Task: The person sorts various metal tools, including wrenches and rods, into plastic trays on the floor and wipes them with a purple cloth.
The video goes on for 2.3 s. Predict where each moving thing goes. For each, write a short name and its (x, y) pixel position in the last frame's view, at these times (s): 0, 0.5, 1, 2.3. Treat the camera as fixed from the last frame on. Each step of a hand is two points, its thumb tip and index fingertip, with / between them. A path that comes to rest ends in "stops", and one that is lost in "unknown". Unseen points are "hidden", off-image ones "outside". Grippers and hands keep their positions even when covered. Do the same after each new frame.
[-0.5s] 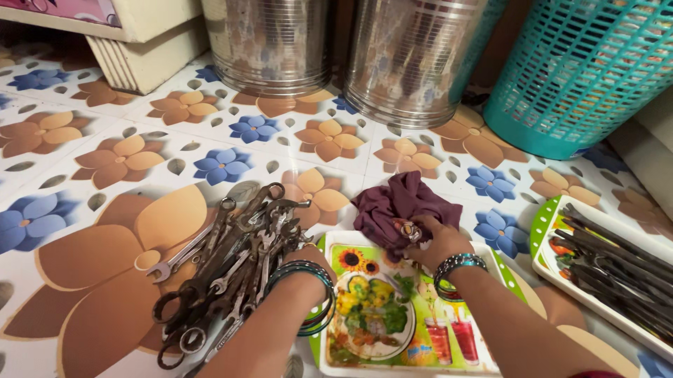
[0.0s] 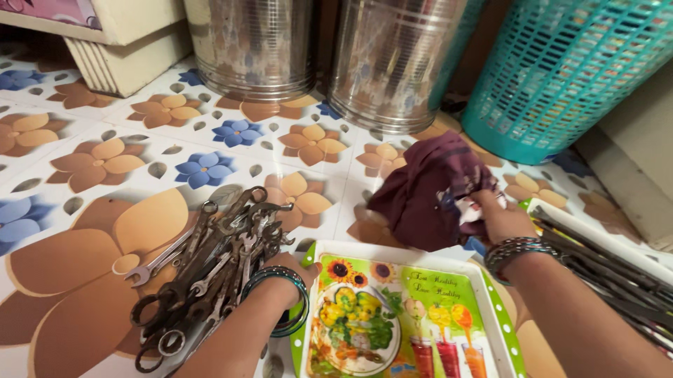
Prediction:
purple cloth: (436, 192) (419, 253) (439, 273) (380, 312)
left hand: (321, 266)/(297, 270) (345, 209)/(390, 227) (358, 237)/(345, 257) (315, 292)/(309, 271)
right hand: (478, 193)/(472, 200) (481, 242)/(458, 249) (522, 246)/(501, 242) (351, 349)/(346, 324)

